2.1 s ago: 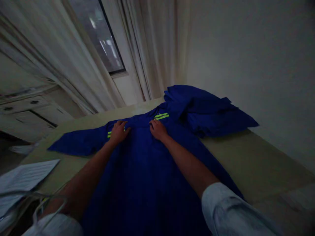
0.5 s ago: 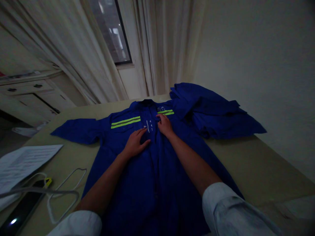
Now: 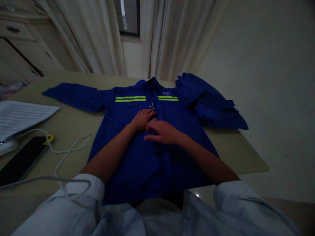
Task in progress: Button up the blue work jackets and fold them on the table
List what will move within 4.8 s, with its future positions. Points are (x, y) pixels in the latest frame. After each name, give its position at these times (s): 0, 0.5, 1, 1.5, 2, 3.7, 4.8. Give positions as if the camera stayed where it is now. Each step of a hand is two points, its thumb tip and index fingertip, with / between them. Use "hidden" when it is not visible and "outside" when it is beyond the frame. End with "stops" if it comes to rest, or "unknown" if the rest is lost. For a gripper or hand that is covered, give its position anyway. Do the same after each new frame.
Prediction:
blue work jacket with yellow stripes: (154, 134) (158, 136) (156, 137) (158, 138) (157, 137) (150, 139) (152, 140)
left hand: (155, 120)/(157, 115) (157, 120)/(157, 118) (163, 126)/(158, 115) (160, 123)/(161, 117) (167, 197)/(172, 185) (94, 67)/(89, 59) (144, 92)/(141, 89)
right hand: (147, 136)/(148, 133) (162, 164)/(159, 162) (170, 178)/(161, 179) (163, 170)/(157, 168) (156, 167)/(155, 163) (143, 124)/(143, 114) (168, 107)/(172, 101)

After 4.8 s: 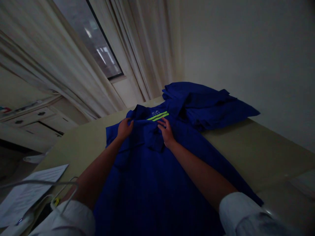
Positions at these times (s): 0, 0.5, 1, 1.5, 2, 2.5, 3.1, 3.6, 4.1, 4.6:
blue work jacket with yellow stripes: (155, 167) (160, 164) (159, 170) (153, 160) (155, 156) (158, 159) (152, 156) (151, 160) (151, 160) (154, 160)
left hand: (133, 121)/(130, 118) (136, 111)/(132, 113) (141, 121)/(140, 121) (121, 139)/(122, 136) (130, 139)/(133, 139) (131, 139)/(128, 135) (136, 139)/(138, 136) (136, 139)/(138, 138) stops
right hand: (158, 126)/(161, 118) (148, 138)/(147, 125) (145, 145)/(141, 134) (146, 130)/(149, 116) (182, 92)/(188, 88) (185, 82)/(187, 78) (133, 123)/(132, 113) (129, 126)/(128, 125) (128, 127)/(128, 125) (151, 117)/(153, 109)

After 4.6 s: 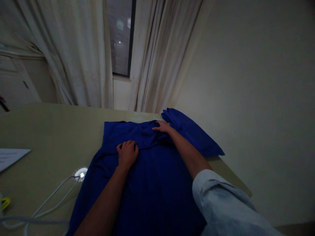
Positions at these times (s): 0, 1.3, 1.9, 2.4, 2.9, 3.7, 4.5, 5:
blue work jacket with yellow stripes: (145, 172) (149, 172) (146, 170) (150, 173) (145, 173) (143, 176) (153, 183) (163, 213)
left hand: (135, 146)/(136, 146) (136, 146)/(136, 145) (136, 146)/(137, 145) (132, 141)/(133, 138) (114, 134)/(106, 128) (115, 134)/(102, 134) outside unknown
right hand: (152, 129)/(155, 123) (173, 125)/(175, 123) (189, 132)/(201, 133) (178, 120)/(177, 115) (158, 143)/(157, 135) (174, 146)/(174, 140) (209, 202)/(210, 190) (263, 197)/(249, 172)

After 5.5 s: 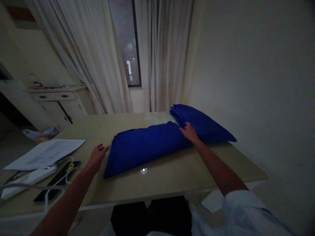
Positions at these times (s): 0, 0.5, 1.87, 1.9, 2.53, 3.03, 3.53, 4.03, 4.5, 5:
blue work jacket with yellow stripes: (147, 146) (149, 145) (157, 184) (156, 183) (232, 159) (199, 113) (201, 120) (198, 123) (200, 123) (201, 124)
stack of folded blue jackets: (202, 125) (202, 125) (202, 125) (202, 125) (202, 125) (202, 125) (202, 125) (202, 125) (202, 125) (197, 134)
left hand: (111, 143)/(106, 142) (124, 142)/(124, 143) (130, 167)/(128, 160) (130, 167)/(128, 160) (186, 181)/(182, 177) (177, 150)/(175, 146) (173, 155)/(176, 152) (171, 152)/(173, 150) (174, 149)/(172, 147) (201, 133)/(202, 131)
right hand: (181, 126)/(184, 122) (185, 145)/(194, 140) (204, 166)/(208, 155) (203, 165)/(206, 154) (276, 133)/(280, 117) (182, 114)/(190, 113) (196, 128)/(196, 121) (197, 132)/(197, 130) unknown

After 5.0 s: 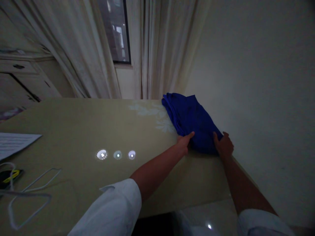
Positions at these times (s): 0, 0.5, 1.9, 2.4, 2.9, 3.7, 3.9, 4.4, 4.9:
blue work jacket with yellow stripes: (196, 120) (159, 123) (79, 99) (80, 100) (81, 100) (147, 158) (146, 164) (151, 192) (140, 172)
stack of folded blue jackets: (190, 133) (158, 140) (82, 110) (78, 110) stops
left hand: (195, 132)/(196, 129) (126, 117)/(124, 115) (94, 116)/(100, 107) (107, 118)/(107, 112) (85, 112)/(89, 108) (118, 136)/(120, 136) (120, 142)/(123, 144) (105, 166)/(110, 158) (102, 123)/(102, 118)
right hand: (214, 132)/(224, 132) (226, 134)/(228, 134) (212, 134)/(215, 136) (212, 134)/(215, 136) (212, 135)/(214, 135) (214, 133)/(214, 132) (190, 136)/(192, 127) (201, 147)/(194, 141) (173, 122)/(173, 110)

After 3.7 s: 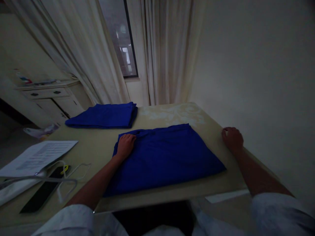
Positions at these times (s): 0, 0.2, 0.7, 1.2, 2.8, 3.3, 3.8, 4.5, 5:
blue work jacket with yellow stripes: (160, 157) (160, 159) (167, 183) (155, 169) (155, 167) (158, 166) (157, 164) (157, 157) (157, 161)
left hand: (134, 138)/(136, 138) (138, 141)/(139, 144) (127, 160)/(130, 155) (121, 128)/(121, 124) unknown
right hand: (223, 130)/(223, 130) (198, 134)/(199, 127) (207, 141)/(202, 138) (180, 123)/(179, 112) (164, 128)/(165, 124) (166, 133)/(164, 127) (151, 112)/(156, 106) (160, 172)/(151, 164) (177, 189)/(168, 179)

